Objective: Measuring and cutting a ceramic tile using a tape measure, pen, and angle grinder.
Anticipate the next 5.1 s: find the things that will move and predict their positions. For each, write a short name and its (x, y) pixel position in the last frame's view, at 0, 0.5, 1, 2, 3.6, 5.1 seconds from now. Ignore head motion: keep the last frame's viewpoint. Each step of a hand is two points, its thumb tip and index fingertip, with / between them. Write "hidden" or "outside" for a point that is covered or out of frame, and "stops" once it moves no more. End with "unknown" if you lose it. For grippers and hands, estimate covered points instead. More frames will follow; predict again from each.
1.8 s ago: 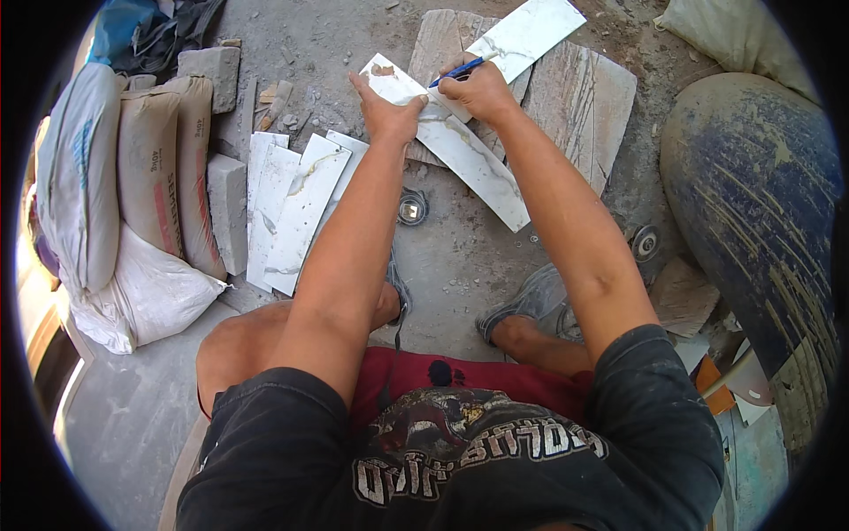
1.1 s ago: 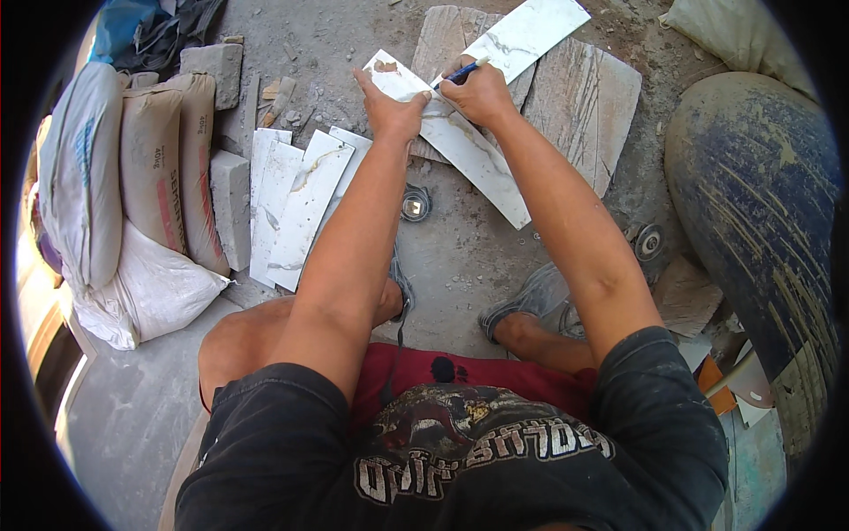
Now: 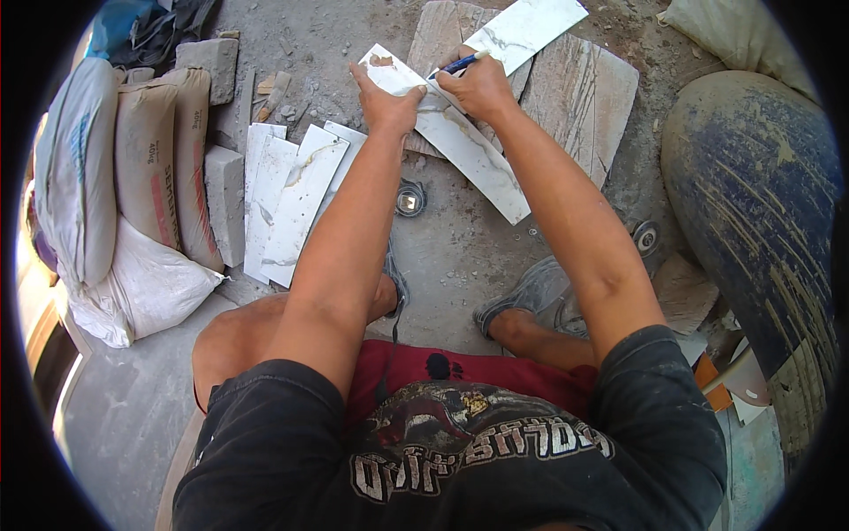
white marble-pattern tile strip: (448, 131) (445, 131) (453, 130) (596, 79) (655, 118) (654, 127)
white marble-pattern tile with notched end: (520, 35) (520, 35) (520, 35) (483, 87) (511, 51) (471, 85)
blue pen: (459, 64) (451, 64) (506, 106) (617, 105) (652, 148) (551, 116)
left hand: (422, 91)/(348, 67) (424, 92)/(351, 67) (421, 89)/(350, 67) outside outside (364, 72)/(371, 74)
right hand: (437, 76)/(447, 72) (432, 76)/(443, 70) (489, 122)/(499, 118) (579, 136)/(612, 110) (624, 140)/(649, 149) (537, 136)/(558, 114)

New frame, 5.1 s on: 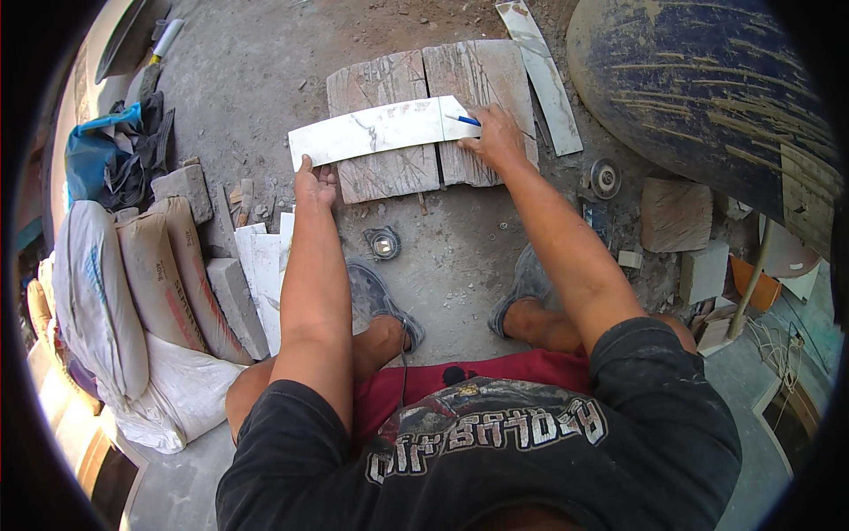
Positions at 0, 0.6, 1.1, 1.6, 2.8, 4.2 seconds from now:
white marble-pattern tile with notched end: (382, 127) (396, 110) (404, 113) (411, 113) (417, 110) (404, 113)
blue pen: (466, 119) (485, 100) (509, 91) (559, 163) hidden (622, 225)
blue angle grinder: (597, 202) (597, 202) (597, 202) (597, 202) (594, 205) (564, 177)
left hand: (307, 156)/(313, 156) (329, 142)/(319, 148) (321, 126)/(290, 132) (388, 141)/(393, 84) (350, 140)/(342, 91) (556, 213)/(528, 180)
right hand: (462, 142)/(470, 115) (495, 128)/(500, 103) (495, 114)/(512, 92) (548, 161)/(551, 167) (577, 210)/(603, 205) (555, 117)/(595, 119)

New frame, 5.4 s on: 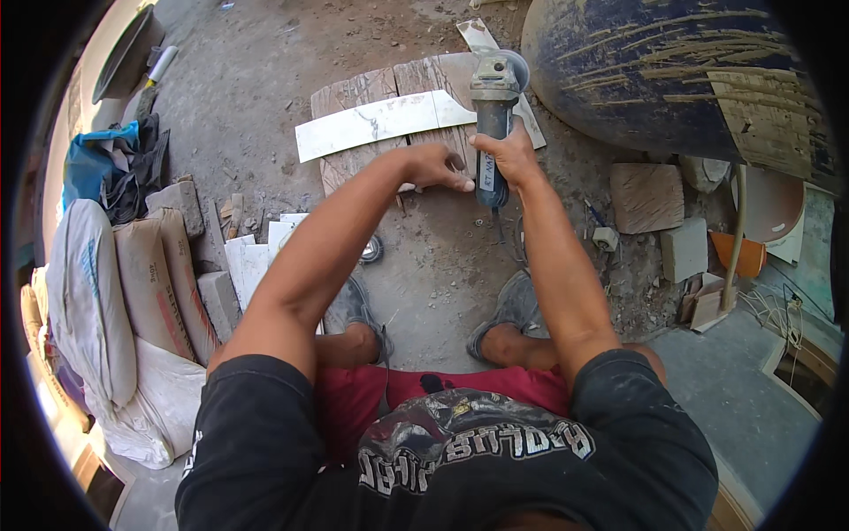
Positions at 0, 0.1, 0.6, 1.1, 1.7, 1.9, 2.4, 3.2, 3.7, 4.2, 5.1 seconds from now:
white marble-pattern tile with notched end: (382, 121) (395, 116) (381, 133) (377, 140) (388, 134) stops
blue angle grinder: (494, 119) (502, 124) (441, 111) (423, 127) (420, 120) stops
left hand: (468, 183)/(455, 159) (384, 137)/(369, 126) (319, 161)/(317, 168) (315, 164)/(294, 145) (374, 168)/(376, 123) stops
right hand: (473, 138)/(492, 120) (481, 146)/(510, 127) (436, 147)/(461, 125) (423, 157)/(442, 133) (420, 150)/(439, 126) stops

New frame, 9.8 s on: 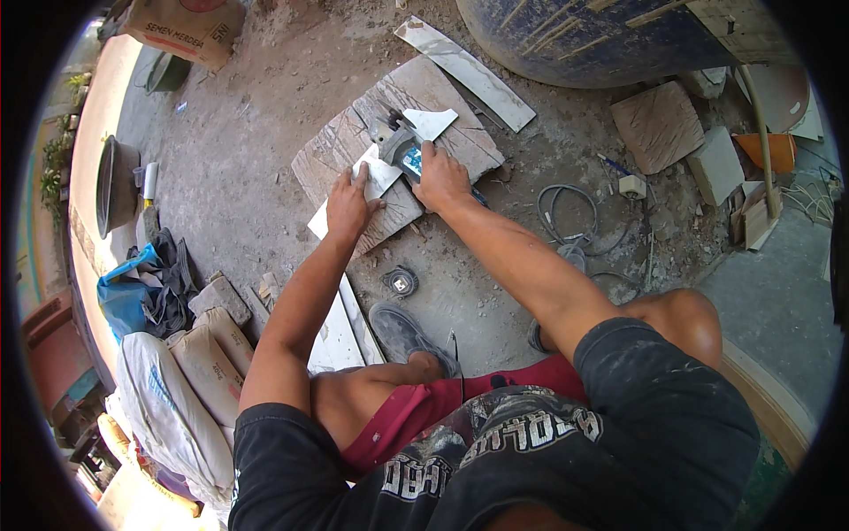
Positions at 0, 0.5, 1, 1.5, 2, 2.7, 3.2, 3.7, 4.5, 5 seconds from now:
blue angle grinder: (409, 155) (413, 159) (420, 163) (431, 173) (436, 169) (400, 153) (402, 151) (402, 151) (405, 154) (408, 158)
right hand: (421, 182)/(430, 151) (424, 185)/(433, 154) (428, 193)/(441, 160) (442, 203)/(454, 170) (443, 200)/(458, 164) (410, 182)/(423, 147) (411, 180)/(423, 145) (412, 180)/(423, 147) (417, 180)/(426, 148) (418, 184)/(429, 153)

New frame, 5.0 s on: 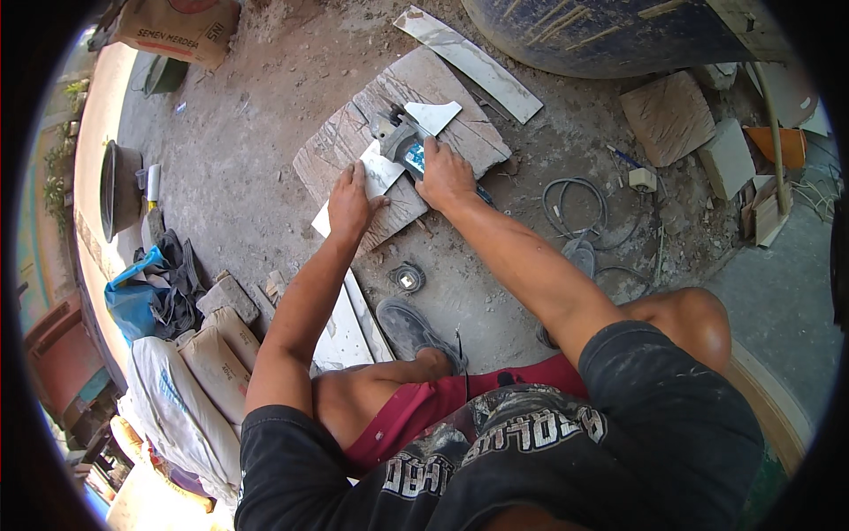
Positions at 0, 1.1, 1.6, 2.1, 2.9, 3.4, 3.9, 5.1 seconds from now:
white marble-pattern tile with notched end: (378, 167) (378, 167) (378, 167) (378, 167) (378, 167) (378, 167) (378, 167) (334, 164)
blue angle grinder: (411, 153) (418, 156) (425, 163) (432, 166) (432, 164) (420, 152) (428, 160) (482, 138)
right hand: (423, 179)/(432, 147) (428, 186)/(440, 152) (438, 192)/(449, 156) (445, 197)/(456, 157) (446, 197)/(456, 160) (432, 181)/(442, 149) (442, 191)/(452, 159) (469, 178)/(495, 142)

